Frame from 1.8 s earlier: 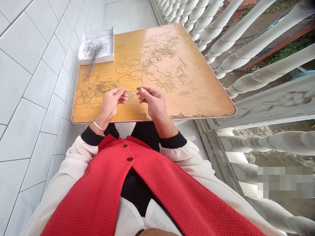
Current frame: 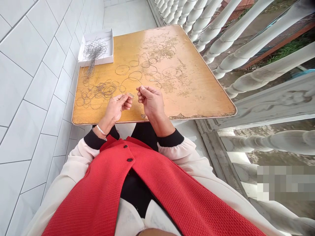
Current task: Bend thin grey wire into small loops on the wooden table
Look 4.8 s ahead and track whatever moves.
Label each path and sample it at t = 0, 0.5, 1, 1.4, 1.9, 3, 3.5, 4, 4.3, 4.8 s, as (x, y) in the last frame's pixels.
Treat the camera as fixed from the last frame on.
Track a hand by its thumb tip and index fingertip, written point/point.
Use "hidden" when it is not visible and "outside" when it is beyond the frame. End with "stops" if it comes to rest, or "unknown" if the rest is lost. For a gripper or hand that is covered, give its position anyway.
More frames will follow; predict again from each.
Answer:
thin grey wire loop: (131, 87) (132, 88) (134, 89) (132, 86) (134, 84) (134, 87) (132, 89) (131, 93) (131, 98) (131, 98)
left hand: (130, 90)/(131, 99) (131, 93)/(133, 100) (131, 92)/(130, 101) (130, 90)/(129, 97) (132, 97)/(129, 97) (130, 99)/(128, 94) (127, 95)/(126, 96) (127, 95)/(125, 96) (133, 102)/(130, 100) (131, 102)/(131, 104)
right hand: (137, 84)/(137, 91) (140, 79)/(138, 88) (141, 78)/(140, 89) (138, 84)/(137, 91) (136, 86)/(137, 92) (140, 83)/(138, 91) (143, 87)/(141, 85) (132, 99)/(129, 99) (134, 97)/(129, 98) (134, 100)/(128, 102)

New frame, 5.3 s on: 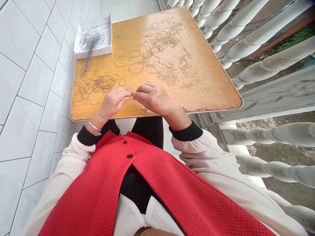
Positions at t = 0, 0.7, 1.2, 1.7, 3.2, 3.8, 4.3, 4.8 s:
thin grey wire loop: (130, 92) (130, 94) (131, 98) (133, 100) (132, 97) (136, 90) (139, 84) (138, 84)
left hand: (129, 97)/(129, 99) (127, 105)/(129, 107) (127, 101)/(129, 89) (130, 105)/(132, 93) (130, 102)/(132, 104) (132, 92)/(131, 98) (132, 83)/(135, 84) (134, 85)/(133, 90)
right hand: (134, 97)/(128, 98) (134, 106)/(130, 106) (138, 103)/(136, 93) (136, 107)/(134, 95) (136, 102)/(131, 103) (136, 93)/(136, 99) (144, 79)/(141, 81) (140, 84)/(140, 89)

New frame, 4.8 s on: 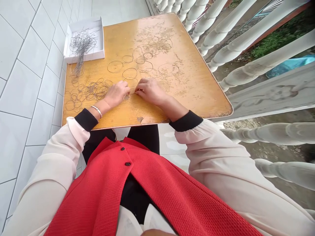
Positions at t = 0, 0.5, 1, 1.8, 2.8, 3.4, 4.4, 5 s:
thin grey wire loop: (132, 90) (132, 86) (133, 86) (136, 79) (137, 82) (136, 83) (135, 89) (138, 88)
left hand: (127, 91)/(127, 96) (123, 80)/(123, 80) (123, 85)/(128, 81) (130, 89)/(130, 85) (130, 91)/(131, 84) (124, 89)/(128, 88) (124, 92)/(129, 93) (127, 94)/(132, 91)
right hand: (134, 90)/(134, 94) (143, 74)/(141, 80) (135, 80)/(134, 81) (141, 68)/(135, 72) (139, 70)/(134, 73) (134, 75)/(131, 78) (139, 91)/(136, 95) (143, 90)/(140, 95)

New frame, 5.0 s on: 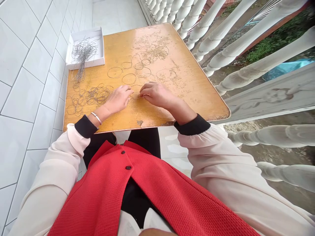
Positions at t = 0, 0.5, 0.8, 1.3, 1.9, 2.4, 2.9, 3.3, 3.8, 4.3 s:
thin grey wire strand: hidden hidden (105, 90) (104, 75) (113, 66) (111, 73) (110, 73) (112, 73) (110, 78) (110, 74)
left hand: (127, 98)/(132, 96) (101, 79)/(108, 74) (85, 81)/(87, 76) (97, 73)/(98, 70) (95, 88)/(93, 93) (102, 82)/(98, 73) (97, 69)/(104, 72) (101, 75)/(103, 79) (99, 74)/(101, 78) (96, 72)/(98, 77)
right hand: (142, 95)/(140, 99) (136, 85)/(133, 88) (105, 83)/(109, 85) (105, 65)/(111, 69) (116, 45)/(122, 54) (122, 65)/(122, 68) (119, 75)/(119, 76) (121, 69)/(123, 73) (124, 79)/(115, 78) (132, 75)/(131, 82)

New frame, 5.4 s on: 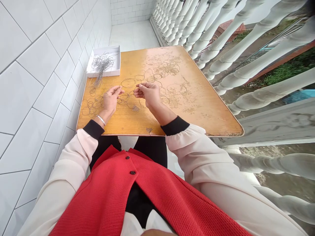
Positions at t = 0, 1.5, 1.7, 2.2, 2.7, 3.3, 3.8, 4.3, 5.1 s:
thin grey wire strand: (128, 81) (130, 96) stops
left hand: (121, 88)/(122, 88) (133, 90)/(130, 97) (130, 93)/(128, 98) (131, 93)/(128, 98) (128, 91)/(129, 95) (127, 95)/(125, 99) (123, 93)/(125, 97) (124, 95)/(127, 99) (129, 97)/(132, 99)
right hand: (139, 85)/(137, 87) (133, 100)/(130, 101) (130, 101)/(129, 100) (129, 94)/(129, 102) (132, 91)/(129, 96) (138, 89)/(134, 92) (135, 88)/(133, 96) unknown

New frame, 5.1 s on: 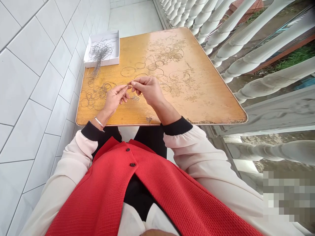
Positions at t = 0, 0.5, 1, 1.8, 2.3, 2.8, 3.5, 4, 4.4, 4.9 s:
thin grey wire strand: (129, 86) (130, 84) (132, 82) (133, 83) (134, 81) (141, 82) stops
left hand: (128, 86)/(132, 89) (127, 84)/(130, 88) (127, 85)/(130, 87) (127, 85)/(129, 86) (123, 79)/(125, 82) (138, 71)/(142, 80) (137, 69)/(141, 77) stops
right hand: (128, 82)/(129, 85) (131, 82)/(132, 86) (135, 82)/(135, 85) (138, 89)/(136, 88) (139, 86)/(137, 89) (139, 86)/(140, 90) (139, 89)/(141, 88) (138, 90)/(141, 88) (140, 93)/(141, 85) (139, 89)/(138, 94)

